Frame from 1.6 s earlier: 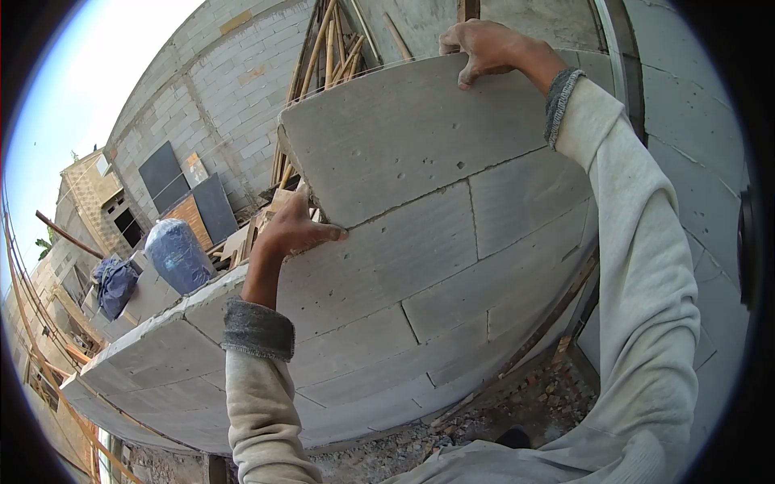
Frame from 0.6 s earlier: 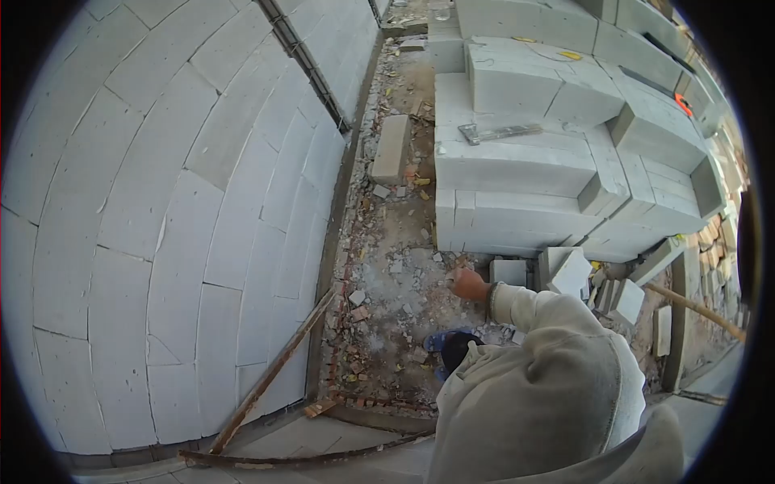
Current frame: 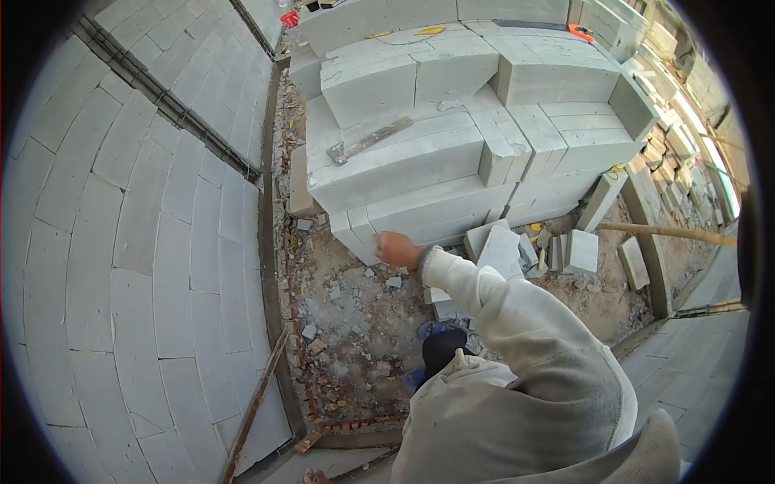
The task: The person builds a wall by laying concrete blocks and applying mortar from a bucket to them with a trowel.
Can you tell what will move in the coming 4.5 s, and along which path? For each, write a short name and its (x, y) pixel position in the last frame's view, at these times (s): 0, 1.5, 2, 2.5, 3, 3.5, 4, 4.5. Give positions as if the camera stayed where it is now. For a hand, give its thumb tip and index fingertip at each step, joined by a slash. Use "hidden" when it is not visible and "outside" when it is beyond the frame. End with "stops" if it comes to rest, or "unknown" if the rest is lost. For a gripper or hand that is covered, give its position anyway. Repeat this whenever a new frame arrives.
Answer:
right hand: (376, 258)/(378, 250) (258, 263)/(248, 252) unknown

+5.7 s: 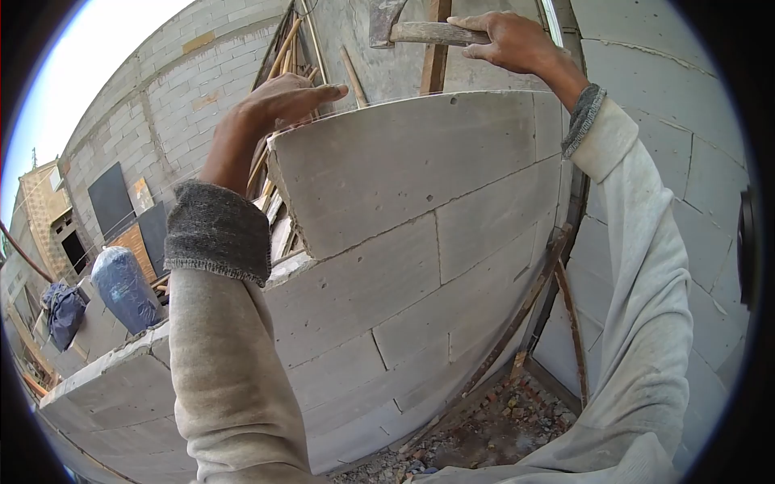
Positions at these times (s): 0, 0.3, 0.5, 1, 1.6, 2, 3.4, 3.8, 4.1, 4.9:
hatchet with wooden handle: (430, 33) (421, 47) (423, 62) (481, 169) (251, 250) (247, 246) hidden hidden hidden hidden
left hand: (350, 91)/(313, 101) (350, 77)/(310, 102) (350, 78)/(312, 102) (270, 306)/(264, 293) (291, 411)/(290, 407) (262, 422)/(261, 418) outside unknown
right hand: (473, 59)/(458, 28) (470, 70)/(449, 37) (476, 72)/(452, 40) (501, 219)/(515, 180) (260, 252)/(243, 228) (259, 258)/(235, 225) unknown

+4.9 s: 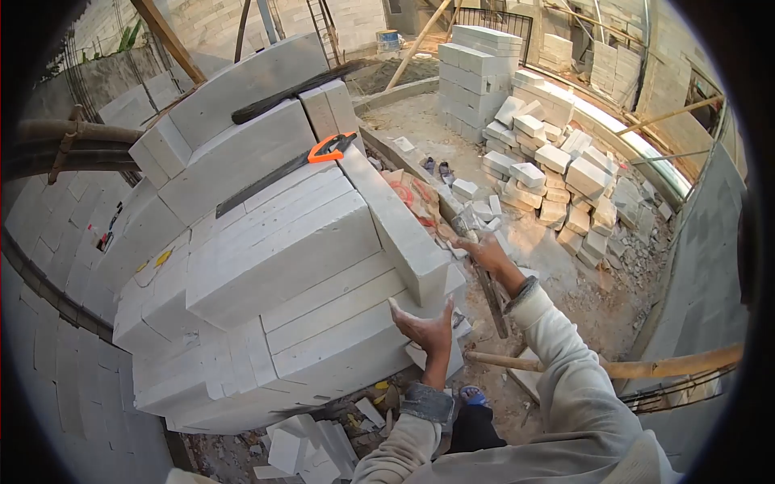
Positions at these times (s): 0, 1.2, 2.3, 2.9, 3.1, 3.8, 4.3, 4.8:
hatchet with wooden handle: (470, 230) (458, 282) outside outside outside outside hidden hidden
light grey concrete block: (397, 230) (415, 314) outside outside outside hidden hidden hidden
left hand: (445, 301)/(390, 303) (521, 387)/(442, 419) unknown
right hand: (455, 242)/(461, 244) (450, 276)/(418, 287) outside outside outside outside unknown

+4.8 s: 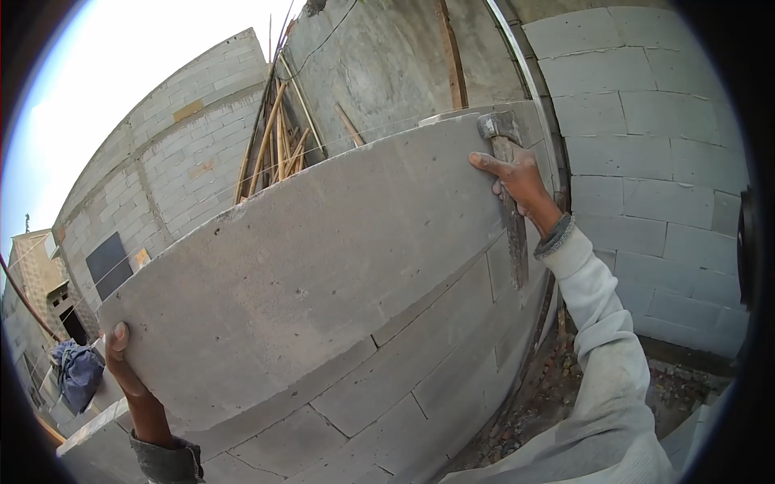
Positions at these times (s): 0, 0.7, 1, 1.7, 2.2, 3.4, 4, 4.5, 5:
hatchet with wooden handle: (509, 181) (458, 161) (452, 159) (451, 167) (453, 171) (475, 186) (465, 165) (474, 208) (476, 336)
light grey concrete block: (321, 266) (317, 234) (308, 225) (307, 203) (317, 209) (318, 221) (314, 221) (312, 224) (269, 252)
left hand: (118, 328)/(131, 309) (149, 267)/(163, 267) (143, 253)/(155, 251) (147, 236)/(161, 226) (166, 240)/(182, 230) (175, 248)/(183, 240) (172, 250)/(185, 243) (184, 250)/(183, 246) (214, 322)/(207, 301)
right hand: (473, 160)/(487, 165) (414, 146)/(437, 138) (412, 139)/(431, 134) (414, 139)/(434, 143) (417, 145)/(435, 145) (466, 151)/(460, 151) (476, 124)/(459, 120) (463, 155)/(467, 164) (473, 313)/(469, 308)

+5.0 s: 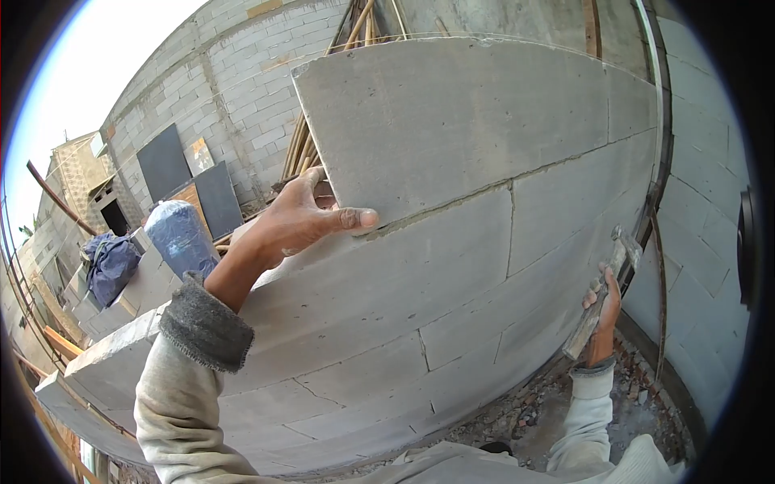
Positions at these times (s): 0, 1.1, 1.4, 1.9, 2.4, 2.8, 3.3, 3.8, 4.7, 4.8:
hatchet with wooden handle: (603, 294) (599, 463) (586, 467) (593, 406) (676, 77) outside (585, 7) outside (677, 86) (618, 52)
light grey concrete block: (466, 127) (470, 129) (474, 130) (473, 117) (462, 111) (457, 111) (452, 112) (451, 114) (430, 120) (419, 119)
left hand: (366, 204)/(331, 177) (369, 164)/(347, 174) (374, 175)/(345, 176) (368, 240)/(343, 204) (368, 238)/(335, 209) (369, 238)/(334, 211) (373, 237)/(335, 216) (373, 240)/(336, 218) (367, 242)/(336, 220) (364, 238)/(334, 223)
right hand: (611, 270)/(601, 263) (604, 449)/(601, 452) (588, 457)/(587, 454) (565, 445)/(565, 437) (701, 155)/(700, 135) (618, 14)/(610, 0) (611, 18)/(606, 7) outside (662, 162)/(671, 110) (588, 259)/(654, 106)

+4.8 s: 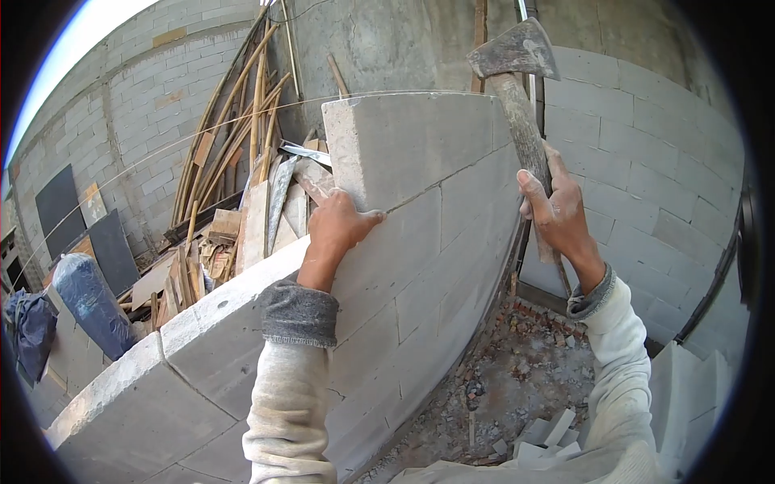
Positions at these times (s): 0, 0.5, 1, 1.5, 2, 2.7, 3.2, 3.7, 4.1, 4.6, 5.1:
hatchet with wooden handle: (523, 127) (320, 185) (364, 165) (352, 161) (329, 152) (350, 135) (555, 224) (522, 229) (498, 188) (476, 194) (448, 42)
light grey concrete block: (414, 143) (397, 136) (391, 139) (389, 136) (382, 162) (388, 160) (422, 143) (442, 140) (439, 137) (432, 146) (423, 142)
left hand: (380, 216)/(347, 213) (361, 223)/(359, 227) (362, 221)/(360, 224) (363, 222)/(364, 225) (362, 219)/(365, 225) (362, 221)/(363, 225) (388, 185)/(335, 174) (396, 179)/(355, 170) (397, 180)/(359, 169) (396, 183)/(354, 176) (385, 182)/(345, 179)
right hand: (520, 173)/(531, 137) (406, 198)/(339, 185) (416, 188)/(358, 170) (416, 173)/(353, 158) (396, 159)/(344, 147) (424, 143)/(358, 125) (551, 247)/(566, 215) (517, 231)/(520, 224) (491, 205)/(505, 194) (472, 227)/(489, 206) (481, 60)/(479, 46)

